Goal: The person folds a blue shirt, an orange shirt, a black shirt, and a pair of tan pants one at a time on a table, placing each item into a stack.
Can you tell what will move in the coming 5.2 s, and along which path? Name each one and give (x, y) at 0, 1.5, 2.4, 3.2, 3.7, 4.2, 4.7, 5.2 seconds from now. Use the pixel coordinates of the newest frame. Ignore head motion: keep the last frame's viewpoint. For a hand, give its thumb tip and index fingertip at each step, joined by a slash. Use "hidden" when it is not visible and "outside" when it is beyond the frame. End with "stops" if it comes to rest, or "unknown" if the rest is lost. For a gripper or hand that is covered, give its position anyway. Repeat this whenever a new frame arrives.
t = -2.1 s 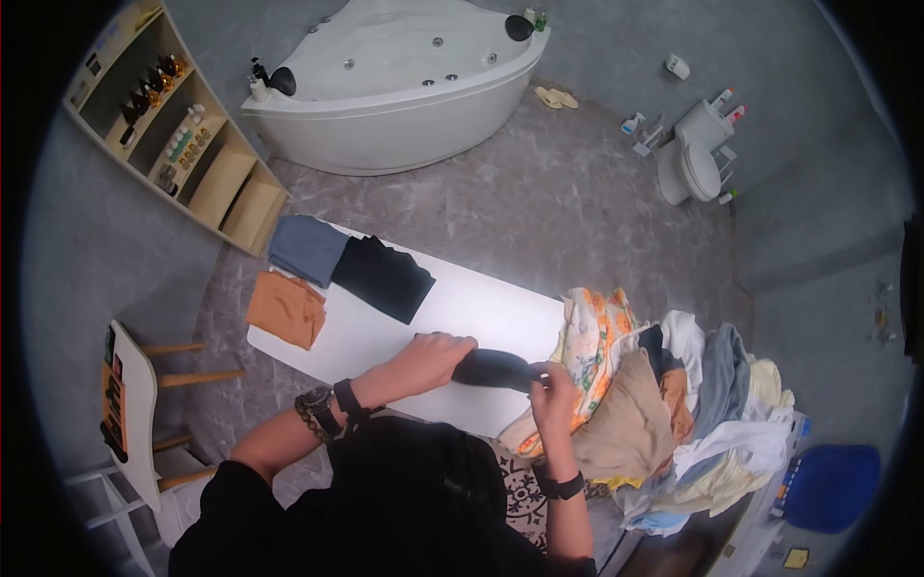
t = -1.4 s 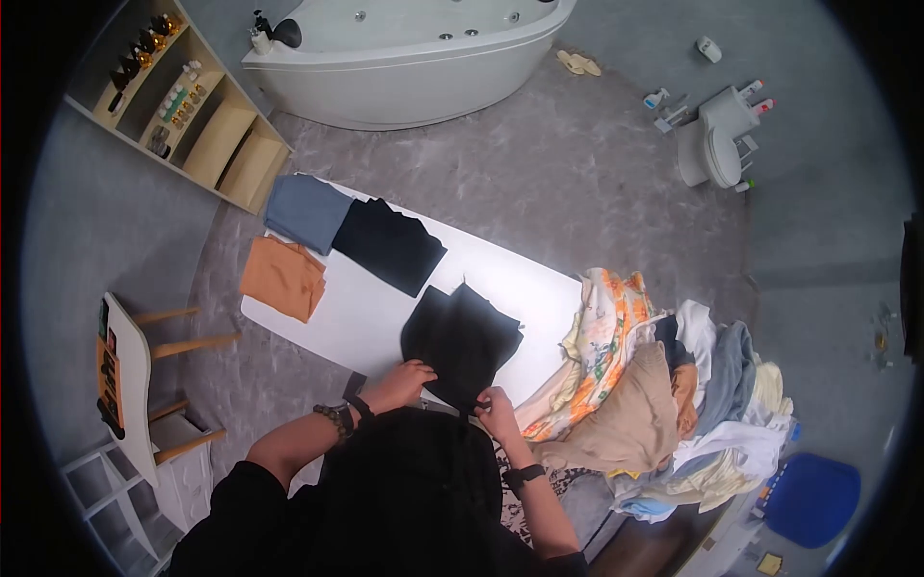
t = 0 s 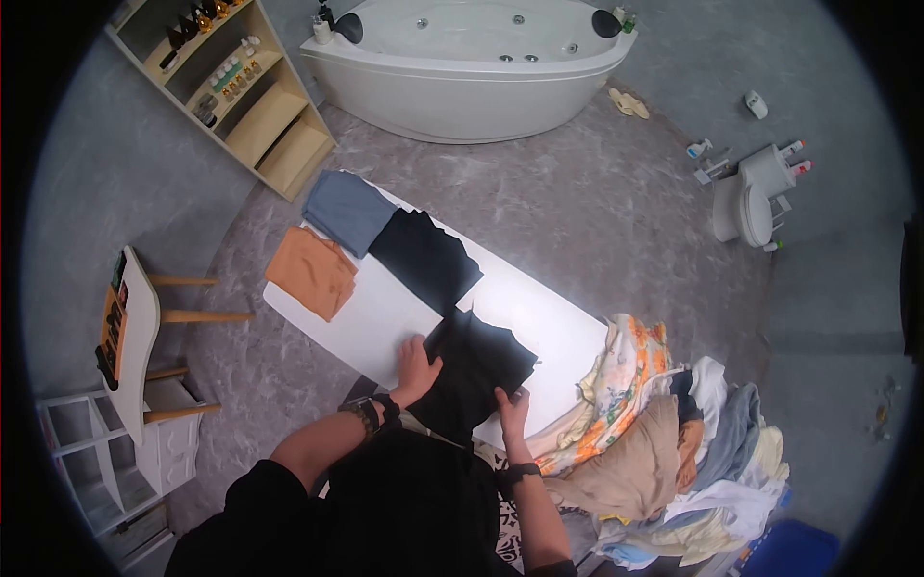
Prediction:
black shirt: (471, 372) (490, 361) (485, 367) (421, 258) (434, 256) stops
tan pants: (630, 464) (630, 464) (630, 464) (630, 464) (630, 464) (628, 460) (610, 456) (580, 443)
left hand: (439, 357)/(423, 339) (445, 375)/(441, 368) (474, 363)/(481, 352) (403, 268)/(413, 263) (413, 268)/(426, 280) (439, 352)/(436, 347) (617, 458)/(615, 450) (655, 480)/(661, 481)
right hand: (497, 388)/(511, 385) (534, 388)/(537, 389) (482, 431)/(488, 418) (491, 423)/(491, 419) (522, 455)/(521, 452) (661, 495)/(677, 497) (592, 485)/(598, 477) (627, 453)/(646, 441)

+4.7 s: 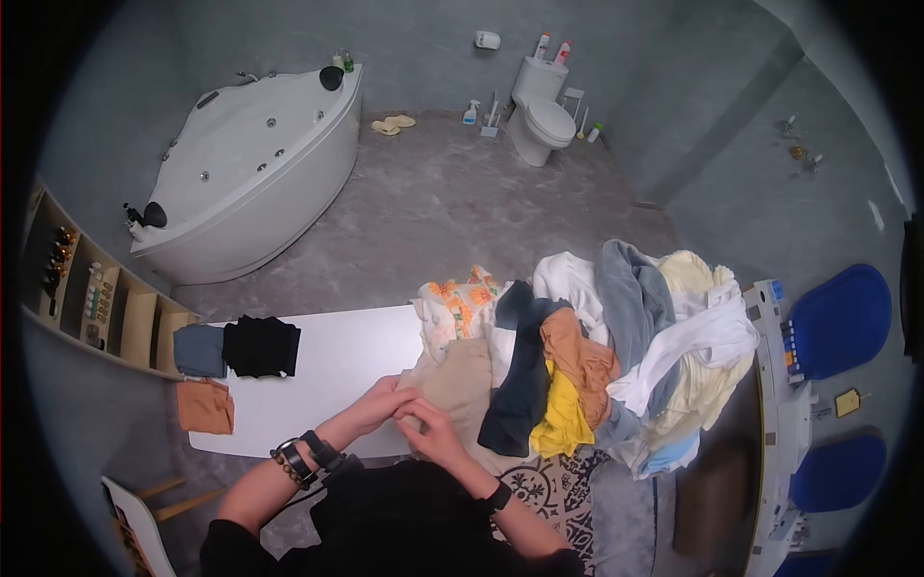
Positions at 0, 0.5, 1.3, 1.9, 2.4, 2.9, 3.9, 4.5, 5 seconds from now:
tan pants: (459, 397) (424, 404) (306, 438) (328, 538) (365, 555) (372, 550) (395, 535) (372, 535) (366, 521)
left hand: (417, 391)/(424, 387) (350, 375)/(369, 374) (225, 423)/(211, 422) (283, 547)/(306, 540) outside (274, 554)/(278, 542) (294, 554)/(289, 542) (276, 549)/(284, 541) (277, 535)/(285, 527)
right hand: (401, 424)/(399, 414) (486, 385)/(503, 363) (396, 402)/(392, 390) (369, 515)/(357, 483) (406, 563)/(395, 552) (447, 575)/(435, 569) (505, 570)/(490, 563) (460, 565)/(445, 563) (458, 547)/(444, 538)

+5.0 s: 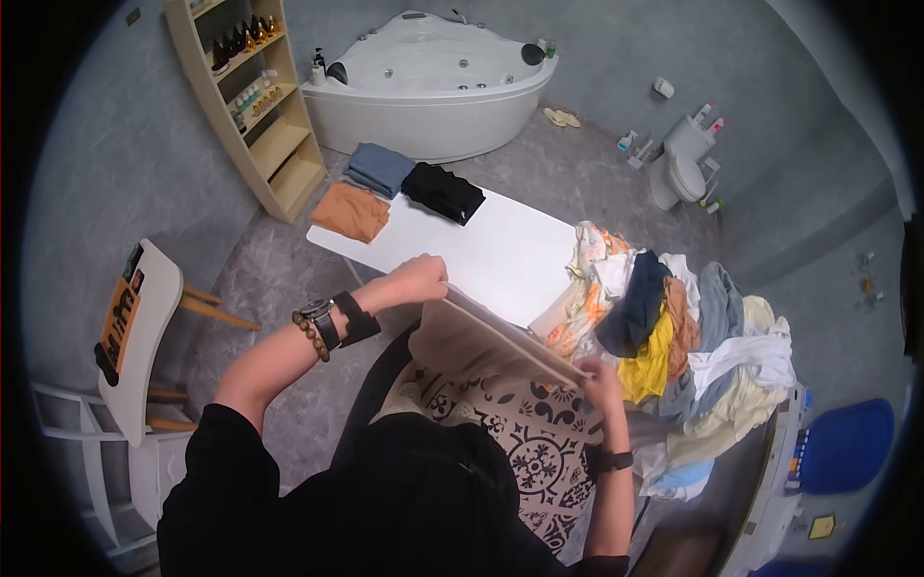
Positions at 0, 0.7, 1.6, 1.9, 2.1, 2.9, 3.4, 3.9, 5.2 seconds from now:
tan pants: (491, 346) (518, 337) (538, 343) (525, 358) (524, 348) (545, 327) (556, 314) (495, 349) (540, 368)
left hand: (436, 290)/(442, 292) (525, 298)/(531, 308) (492, 315)/(538, 295) (471, 317)/(476, 308) (479, 302)/(474, 296) (505, 274)/(494, 271) (549, 318)/(547, 298) (527, 303)/(540, 277) (534, 293)/(546, 295)
right hand: (585, 381)/(579, 366) (576, 330)/(561, 323) (598, 356)/(598, 336) (611, 379)/(613, 371) (613, 385)/(615, 381) (630, 341)/(634, 333) (564, 350)/(572, 309) (545, 321)/(554, 309) (624, 393)/(626, 372)

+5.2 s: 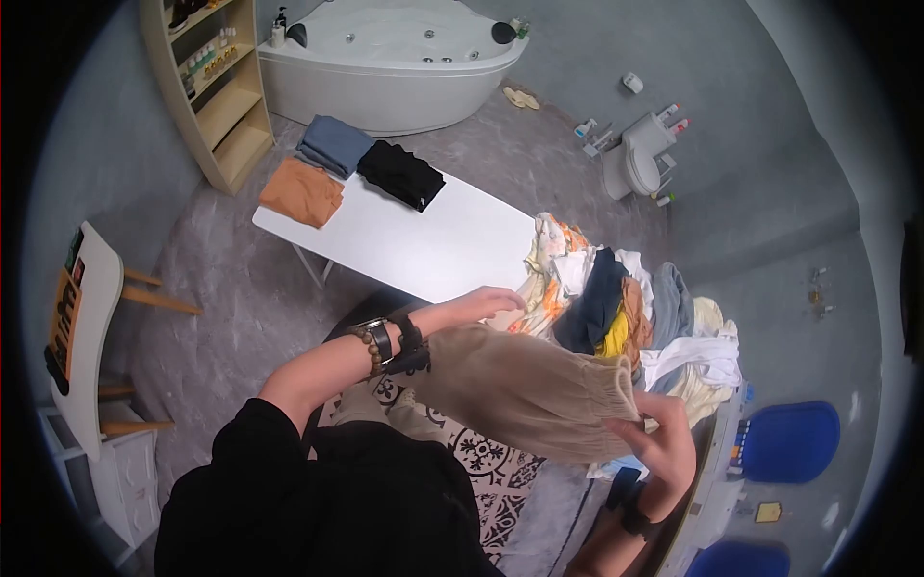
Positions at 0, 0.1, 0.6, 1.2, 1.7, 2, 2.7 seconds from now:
tan pants: (523, 389) (529, 392) (622, 456) (538, 377) (459, 303) (481, 302) (467, 241)
left hand: (510, 303)/(519, 304) (524, 315)/(533, 322) (520, 421)/(527, 429) (445, 424)/(453, 436) (464, 331)/(473, 347) (497, 292)/(505, 307) (419, 251)/(411, 258)
right hand: (617, 427)/(620, 409) (623, 429)/(627, 408) (783, 461)/(814, 432) (693, 352)/(698, 331) (490, 415)/(492, 374) (494, 310)/(523, 257) (509, 232)/(494, 231)

